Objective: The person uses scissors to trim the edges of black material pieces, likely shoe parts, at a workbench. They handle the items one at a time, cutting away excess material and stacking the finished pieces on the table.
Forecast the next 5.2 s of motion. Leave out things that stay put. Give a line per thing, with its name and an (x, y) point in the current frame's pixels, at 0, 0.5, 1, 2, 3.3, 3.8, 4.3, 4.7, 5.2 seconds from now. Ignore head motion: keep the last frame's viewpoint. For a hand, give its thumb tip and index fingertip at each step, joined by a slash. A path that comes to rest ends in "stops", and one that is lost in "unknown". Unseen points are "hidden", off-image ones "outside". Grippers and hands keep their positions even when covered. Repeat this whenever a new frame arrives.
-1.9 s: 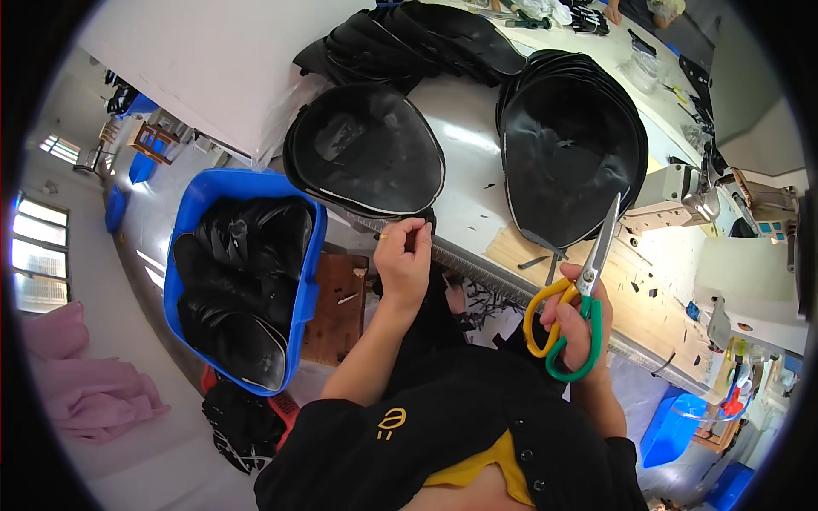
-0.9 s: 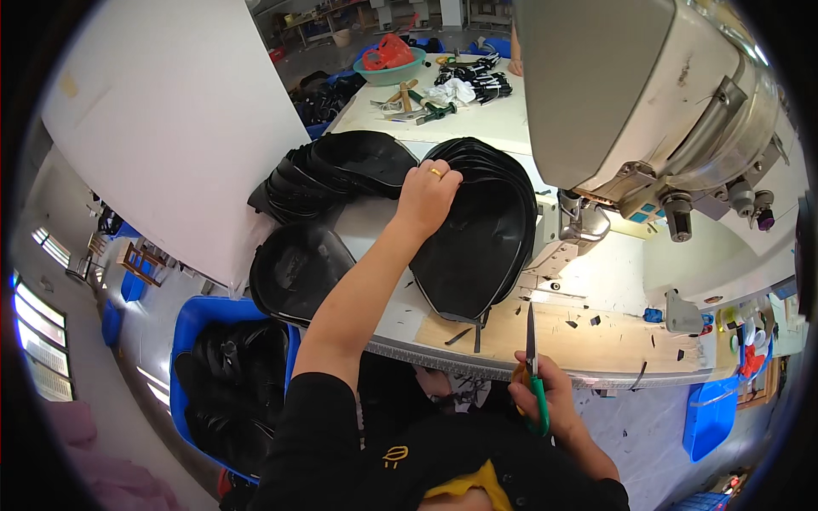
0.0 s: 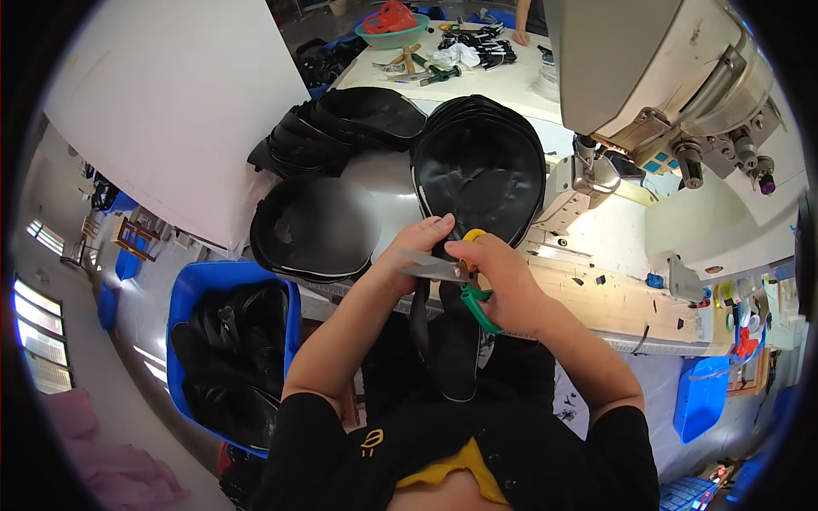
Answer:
scissors with green and yellow handles: (465, 273) (467, 212) (446, 211) (520, 279) (464, 226) (511, 297) (505, 301) (510, 300) (511, 303)
black leather shoe upper: (447, 319) (442, 310) (452, 321) (468, 298) (474, 322) (450, 317) (451, 324) (456, 325) (461, 329)
left hand: (450, 212)/(460, 230) (440, 267)/(435, 262) (435, 265)/(443, 261) (448, 274)/(450, 263) (448, 335)/(463, 300) (413, 285)/(409, 270) (421, 302)/(420, 284) (438, 309)/(438, 290) (448, 321)/(447, 310)
right hand: (464, 289)/(450, 246) (448, 246)/(449, 200) (445, 228)/(444, 190) (536, 297)/(525, 251) (461, 255)/(445, 209) (513, 325)/(506, 273) (512, 317)/(498, 274) (516, 317)/(502, 273) (519, 321)/(507, 270)

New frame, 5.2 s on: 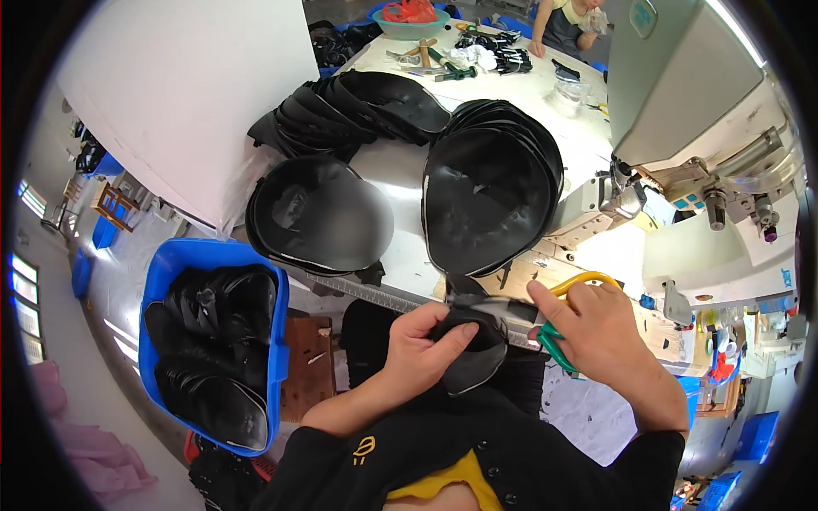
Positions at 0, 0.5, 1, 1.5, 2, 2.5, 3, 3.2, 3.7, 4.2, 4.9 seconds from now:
scissors with green and yellow handles: (534, 316) (523, 320) (526, 331) (517, 335) (517, 331) (518, 333) (525, 333) (521, 334) (510, 334) (517, 321) (511, 326)
black leather shoe upper: (476, 337) (462, 335) (459, 340) (461, 346) (464, 344) (466, 345) (478, 344) (480, 342) (461, 341) (463, 342) (455, 339)
left hand: (470, 329)/(470, 317) (426, 294)/(424, 283) (433, 311)/(428, 293) (436, 324)/(427, 296) (442, 322)/(428, 294) (447, 324)/(433, 297) (469, 344)/(464, 324) (473, 349)/(468, 329) (441, 328)/(434, 300) (444, 330)/(439, 304) (425, 307)/(416, 285)
right hand: (538, 334)/(537, 283) (518, 342)/(523, 295) (512, 374)/(518, 312) (508, 379)/(513, 318) (510, 360)/(516, 311) (513, 366)/(519, 315) (521, 369)/(523, 313) (517, 368)/(517, 313) (505, 368)/(510, 313) (515, 350)/(523, 302) (510, 348)/(516, 304)

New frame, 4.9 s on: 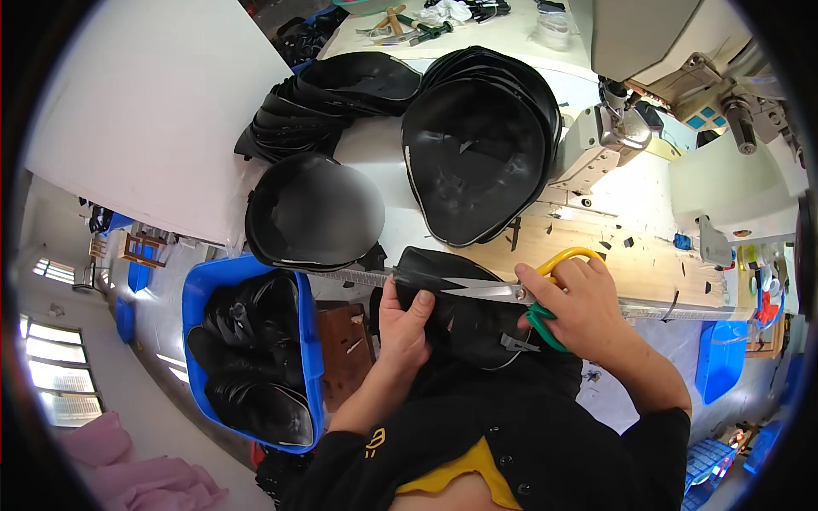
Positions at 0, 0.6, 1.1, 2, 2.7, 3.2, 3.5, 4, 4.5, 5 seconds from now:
scissors with green and yellow handles: (523, 294) (528, 274) (478, 264) (445, 220) (486, 208) (489, 216) (486, 216) (491, 256) (532, 256) (422, 107)
black leather shoe upper: (465, 314) (464, 318) (347, 288) (322, 214) (288, 168) (351, 65) (341, 64) (352, 60) (357, 88) (356, 91)
small stack of black shoe uppers: (314, 212) (314, 212) (314, 212) (321, 218) (292, 166) (352, 80) (341, 79) (349, 78) (348, 106) (343, 106)
left hand: (425, 286)/(416, 263) (429, 291)/(435, 265) (263, 254)/(289, 201) (258, 210)/(244, 195) (261, 53)/(251, 48) (285, 77)/(287, 77) (281, 97)/(271, 80) (333, 99)/(333, 90) (318, 130)/(330, 108) (356, 134)/(358, 109)
right hand: (527, 317)/(523, 269) (530, 301)/(529, 242) (469, 304)/(454, 253) (429, 248)/(427, 213) (478, 242)/(462, 204) (482, 251)/(464, 214) (478, 252)/(462, 214) (479, 295)/(465, 253) (514, 295)/(506, 247) (433, 154)/(427, 96)

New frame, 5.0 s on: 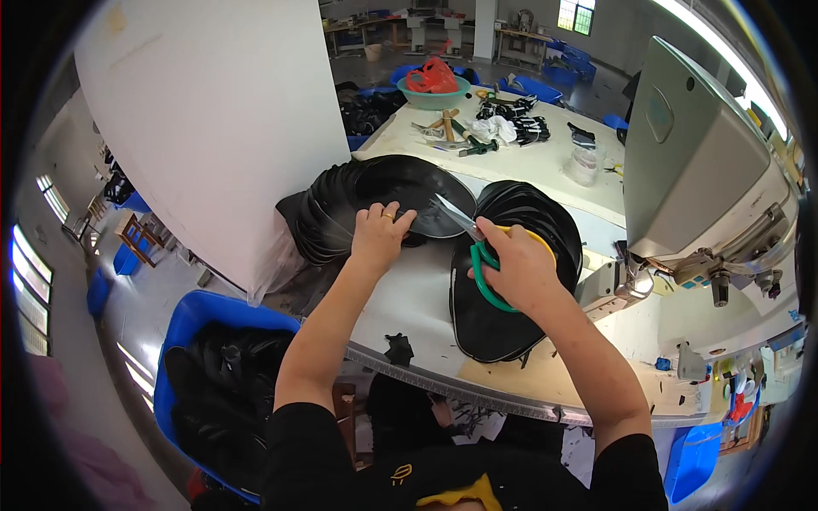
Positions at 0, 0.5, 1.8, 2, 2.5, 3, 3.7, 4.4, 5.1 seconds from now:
scissors with green and yellow handles: (478, 234) (457, 237) (567, 313) (547, 297) (502, 289) (548, 293) (517, 319) (567, 345) (558, 347)
black leather shoe upper: (501, 304) (501, 304) (495, 308) (464, 349) (456, 366) (473, 367) (480, 371) (501, 380) (498, 378)
small black trimmed scrap: hidden hidden hidden hidden hidden hidden hidden (502, 337) (421, 296)
left hand: (402, 233)/(411, 212) (405, 236)/(411, 214) (512, 254)/(510, 245) (502, 280)/(499, 278) (451, 305)/(455, 293) (485, 340)/(484, 334) (488, 334)/(489, 335) (499, 333)/(495, 333) (420, 299)/(420, 298)
right hand: (476, 277)/(484, 225) (462, 262)/(466, 230) (546, 336)/(575, 297) (530, 321)/(559, 279) (495, 321)/(502, 283) (520, 317)/(550, 280) (491, 347)/(519, 310) (578, 373)/(574, 334) (575, 361)/(568, 333)

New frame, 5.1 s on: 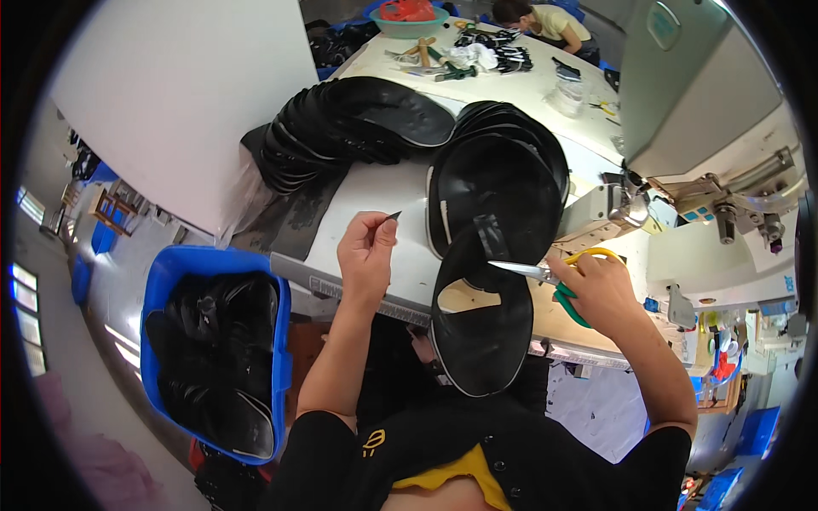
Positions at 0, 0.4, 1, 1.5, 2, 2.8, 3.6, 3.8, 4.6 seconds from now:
scissors with green and yellow handles: (546, 275) (532, 281) (543, 289) (548, 298) (539, 329) (538, 336) (533, 342) (527, 342) (507, 332)
black leather shoe upper: (483, 307) (483, 307) (483, 307) (475, 324) (473, 336) (478, 348) (472, 351) (475, 351) (447, 347)
small black trimmed scrap: (394, 216) (374, 277) stops
left hand: (393, 220)/(393, 220) (371, 284)/(371, 275) (450, 256)/(438, 213) (436, 285)/(449, 269) (438, 307)/(443, 291) (458, 339)/(457, 312) (475, 355)/(462, 338) (481, 354)/(468, 339) (414, 327)/(409, 304)
right hand: (563, 291)/(556, 260) (549, 299)/(545, 268) (546, 306)/(545, 276) (541, 323)/(547, 280) (549, 347)/(546, 306) (544, 347)/(539, 312) (541, 357)/(535, 316) (533, 361)/(529, 318) (508, 371)/(505, 314)

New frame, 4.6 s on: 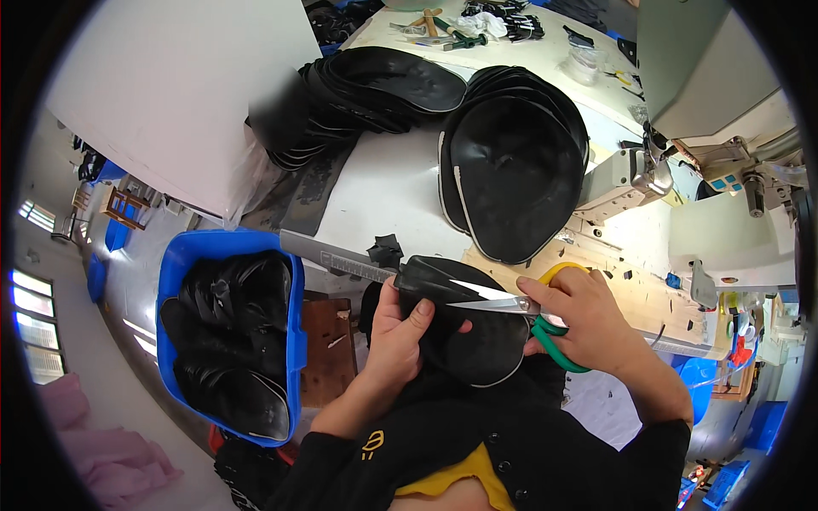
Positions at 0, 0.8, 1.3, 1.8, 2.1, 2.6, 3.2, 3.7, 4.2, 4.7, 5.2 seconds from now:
scissors with green and yellow handles: (528, 305) (526, 309) (532, 300) (534, 303) (527, 309) (522, 307) (523, 307) (529, 281) (540, 138) (511, 64) (563, 227)
black leather shoe upper: (465, 321) (482, 325) (472, 320) (460, 317) (460, 320) (460, 319) (462, 318) (457, 313) (445, 131) (387, 72) (403, 69)
left hand: (430, 300)/(425, 275) (466, 328)/(462, 303) (450, 315)/(445, 288) (431, 302)/(419, 273) (427, 300)/(416, 274) (431, 304)/(418, 277) (431, 304)/(418, 277) (422, 309)/(422, 266) (377, 50)/(371, 51) (318, 65)/(317, 62) (421, 91)/(420, 64)
right hand: (528, 347)/(526, 286) (528, 342)/(524, 285) (529, 334)/(530, 275) (533, 337)/(535, 281) (529, 339)/(528, 288) (524, 340)/(521, 286) (529, 336)/(522, 283) (516, 325)/(527, 267) (511, 173)/(516, 127) (487, 81)/(498, 68) (538, 262)/(547, 210)

